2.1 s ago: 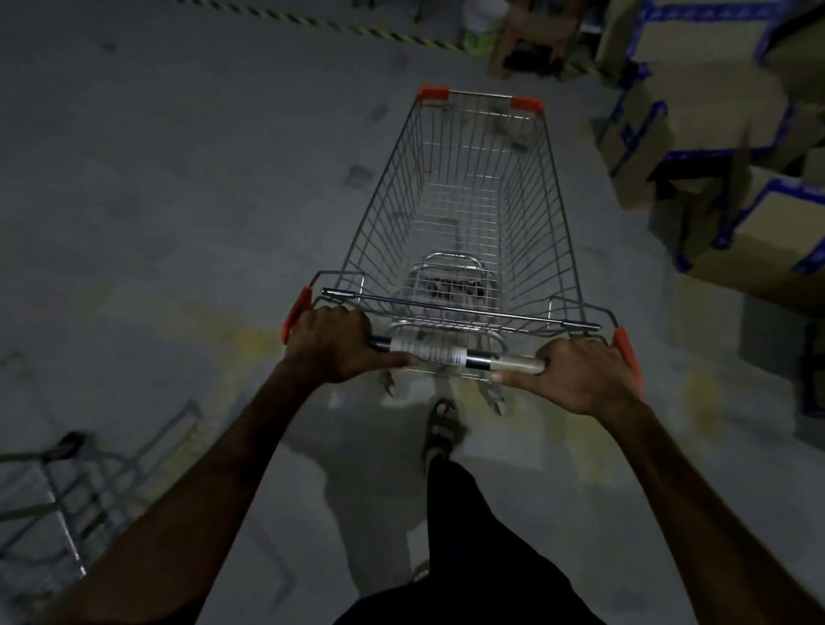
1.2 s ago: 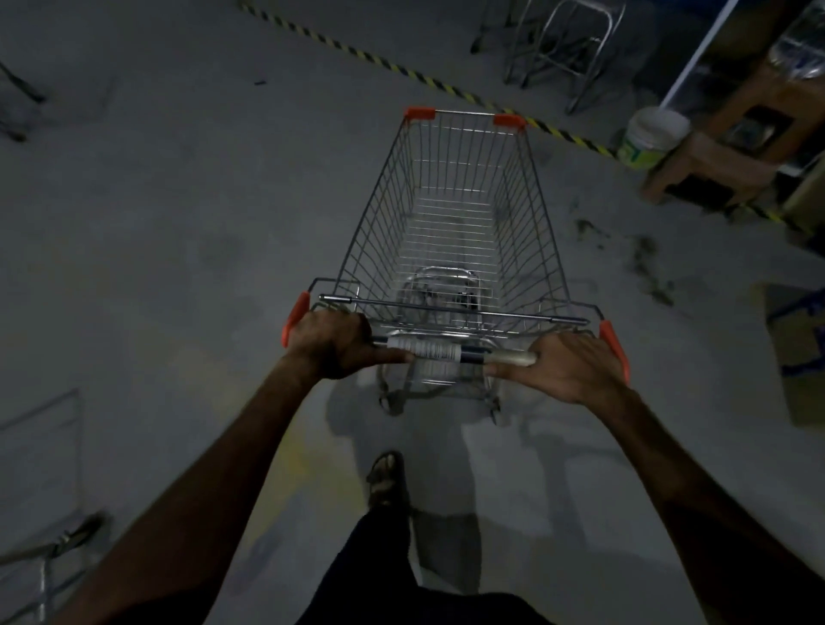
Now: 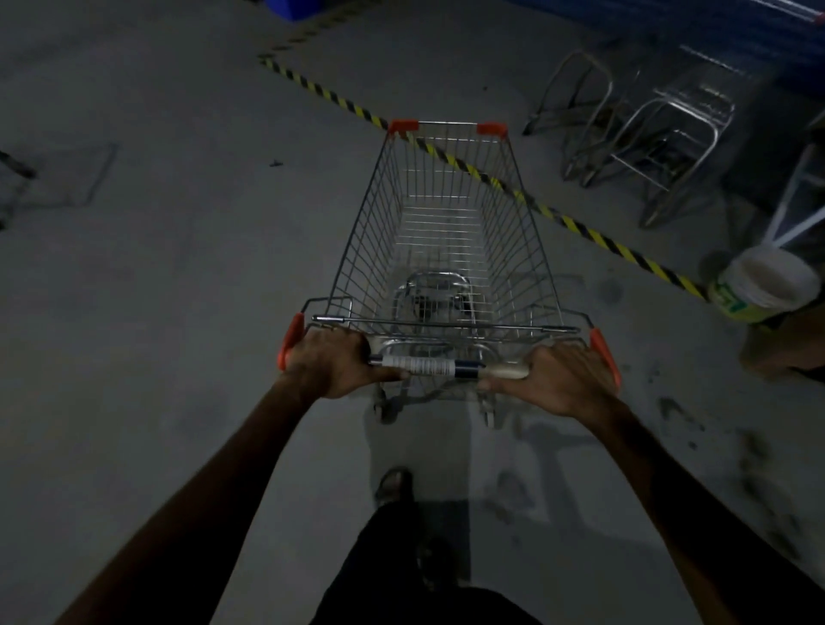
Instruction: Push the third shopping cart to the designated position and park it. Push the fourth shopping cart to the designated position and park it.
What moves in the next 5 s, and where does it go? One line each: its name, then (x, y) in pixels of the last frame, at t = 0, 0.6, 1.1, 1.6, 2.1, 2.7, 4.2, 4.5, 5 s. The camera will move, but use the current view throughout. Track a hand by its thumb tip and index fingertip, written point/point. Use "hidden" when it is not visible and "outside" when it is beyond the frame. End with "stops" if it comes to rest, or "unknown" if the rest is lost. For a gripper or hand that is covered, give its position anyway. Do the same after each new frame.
wire shopping cart with red corners and a white label mid-handle: (441, 258) (421, 59) outside outside outside outside outside hidden hidden
left hand: (410, 367)/(359, 372) (395, 147)/(360, 171) (398, 53)/(366, 73) outside/(386, 18) outside outside outside (294, 14)/(300, 25) (233, 54)/(230, 70)
right hand: (480, 386)/(532, 381) (443, 161)/(487, 179) (437, 53)/(472, 67) outside/(459, 7) outside outside outside/(331, 15) (260, 16)/(248, 31) (194, 54)/(169, 64)

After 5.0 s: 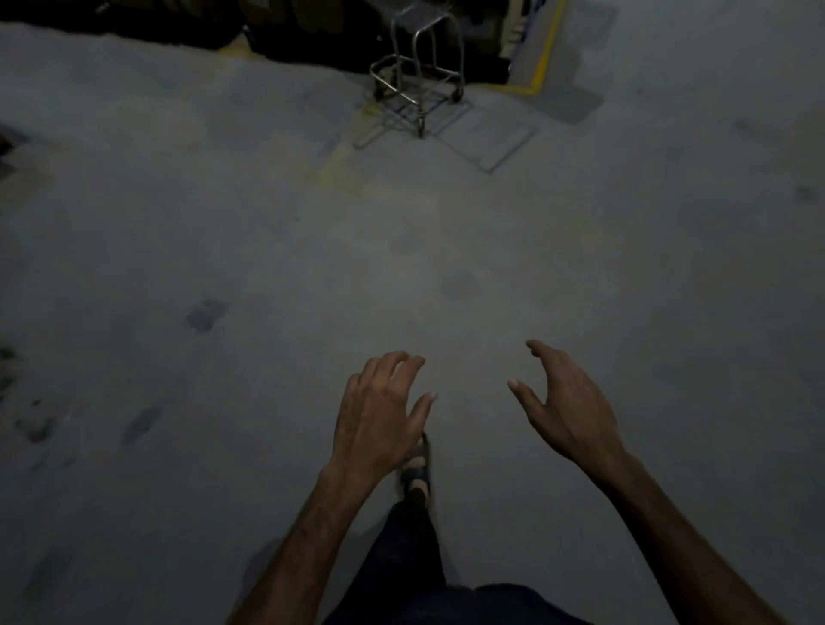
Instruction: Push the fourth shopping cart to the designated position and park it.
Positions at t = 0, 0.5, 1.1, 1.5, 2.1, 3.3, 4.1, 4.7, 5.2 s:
wire shopping cart with red corners and an off-centre handle sticker: (419, 45) (419, 45) (419, 45) (419, 45) (419, 45) (419, 45) outside outside outside
left hand: (429, 390)/(417, 360) (423, 205)/(414, 178) (489, 79)/(477, 59) (483, 43)/(471, 28) outside outside outside outside outside
right hand: (512, 379)/(531, 342) (495, 206)/(518, 184) (543, 70)/(561, 58) (537, 34)/(550, 25) outside outside outside outside outside

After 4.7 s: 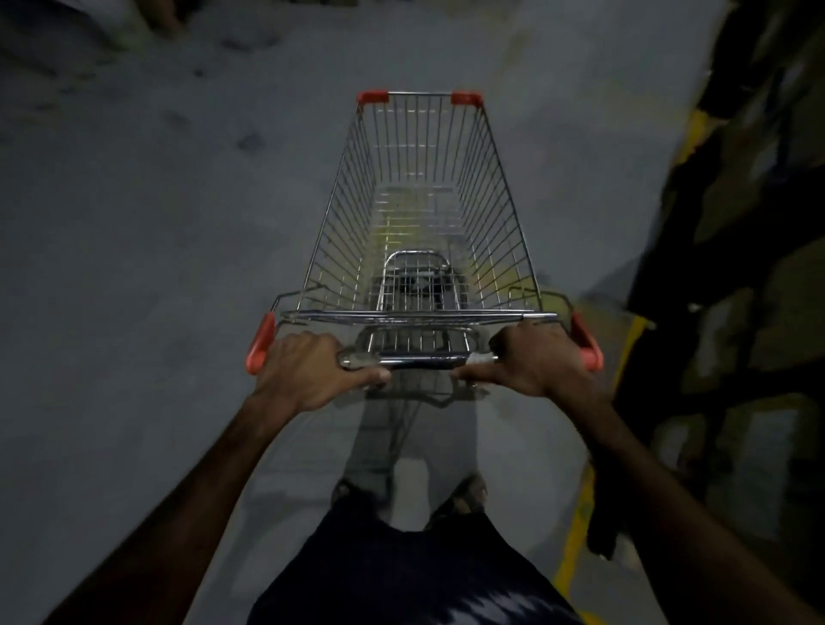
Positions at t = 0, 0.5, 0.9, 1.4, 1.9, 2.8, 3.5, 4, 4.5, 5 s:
wire shopping cart with red corners and an off-centre handle sticker: (416, 238) (195, 275) (11, 326) outside outside outside outside outside outside outside
left hand: (390, 374)/(333, 373) (134, 422)/(86, 451) outside outside outside outside outside outside outside outside
right hand: (453, 371)/(507, 368) (202, 385)/(271, 352) (23, 388)/(92, 341) outside outside outside outside outside outside outside

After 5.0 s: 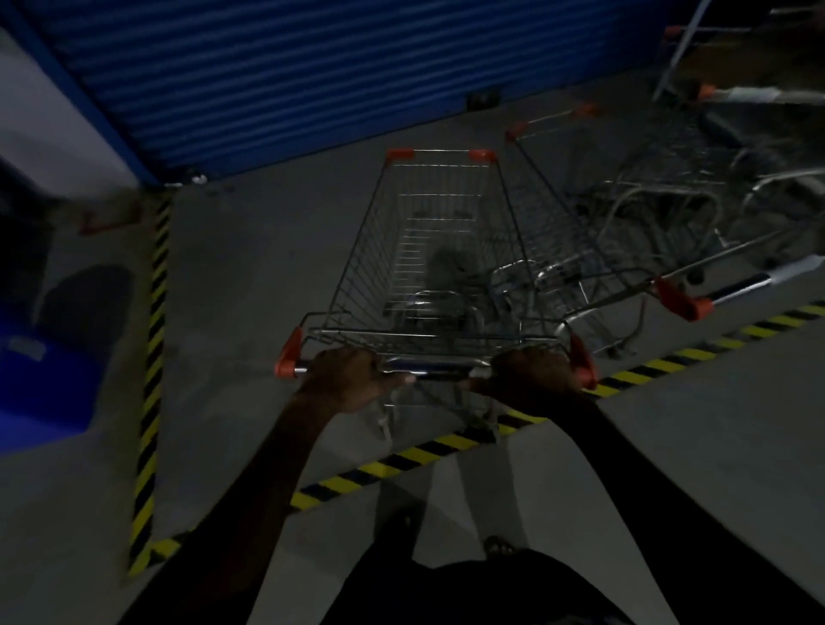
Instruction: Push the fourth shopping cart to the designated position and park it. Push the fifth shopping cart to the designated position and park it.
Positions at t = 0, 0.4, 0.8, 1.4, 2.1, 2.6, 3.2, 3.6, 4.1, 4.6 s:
wire shopping cart with red corners and an off-centre handle sticker: (436, 271) (439, 280) (447, 311) stops
left hand: (414, 377)/(372, 387) (420, 383)/(412, 367) (555, 500)/(570, 467) outside unknown
right hand: (460, 379)/(507, 390) (486, 400)/(506, 372) (626, 556)/(672, 550) outside unknown

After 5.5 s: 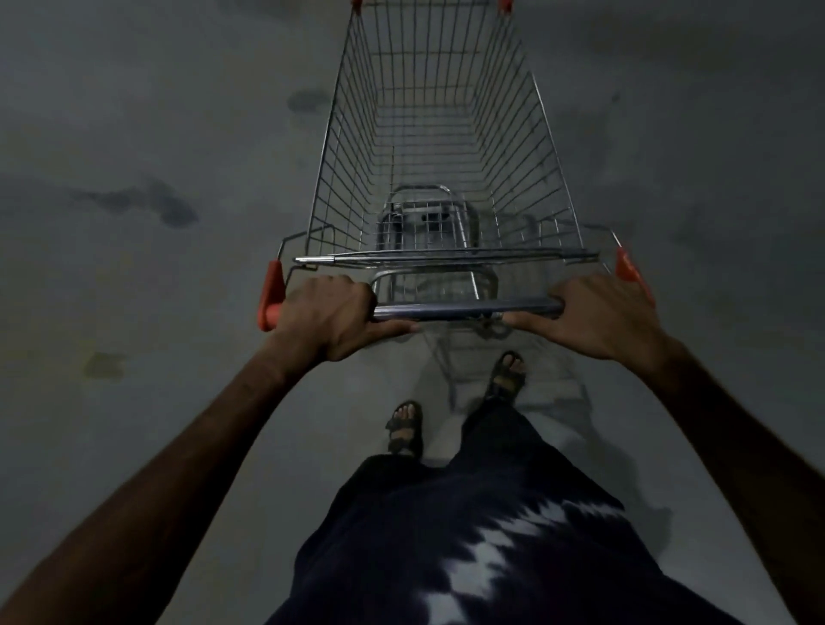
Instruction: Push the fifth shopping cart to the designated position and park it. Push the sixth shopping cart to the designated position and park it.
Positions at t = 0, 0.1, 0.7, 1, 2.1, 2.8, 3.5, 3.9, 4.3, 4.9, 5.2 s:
wire shopping cart with red corners and a plain chrome handle: (432, 174) (468, 183) (742, 356) outside outside outside outside outside outside outside outside
left hand: (414, 326)/(354, 321) (429, 336)/(369, 324) (641, 466)/(590, 393) (797, 594)/(749, 504) outside outside outside outside outside outside outside
right hand: (506, 313)/(567, 329) (523, 339)/(581, 363) (726, 565)/(733, 612) outside outside outside outside outside outside outside outside

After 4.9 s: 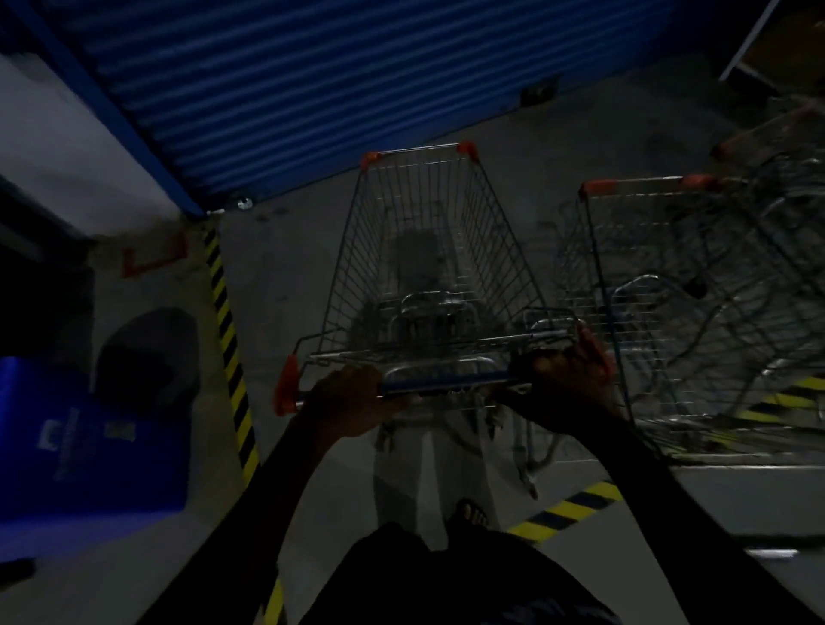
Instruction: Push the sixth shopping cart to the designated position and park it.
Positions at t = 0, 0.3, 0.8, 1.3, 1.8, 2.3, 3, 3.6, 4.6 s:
wire shopping cart with red corners and a plain chrome handle: (425, 277) (421, 279) (435, 329) (435, 329) hidden hidden hidden hidden hidden
left hand: (416, 394)/(375, 404) (470, 396)/(444, 377) (567, 624)/(578, 590) outside unknown
right hand: (488, 387)/(516, 381) (528, 385)/(558, 363) outside outside unknown

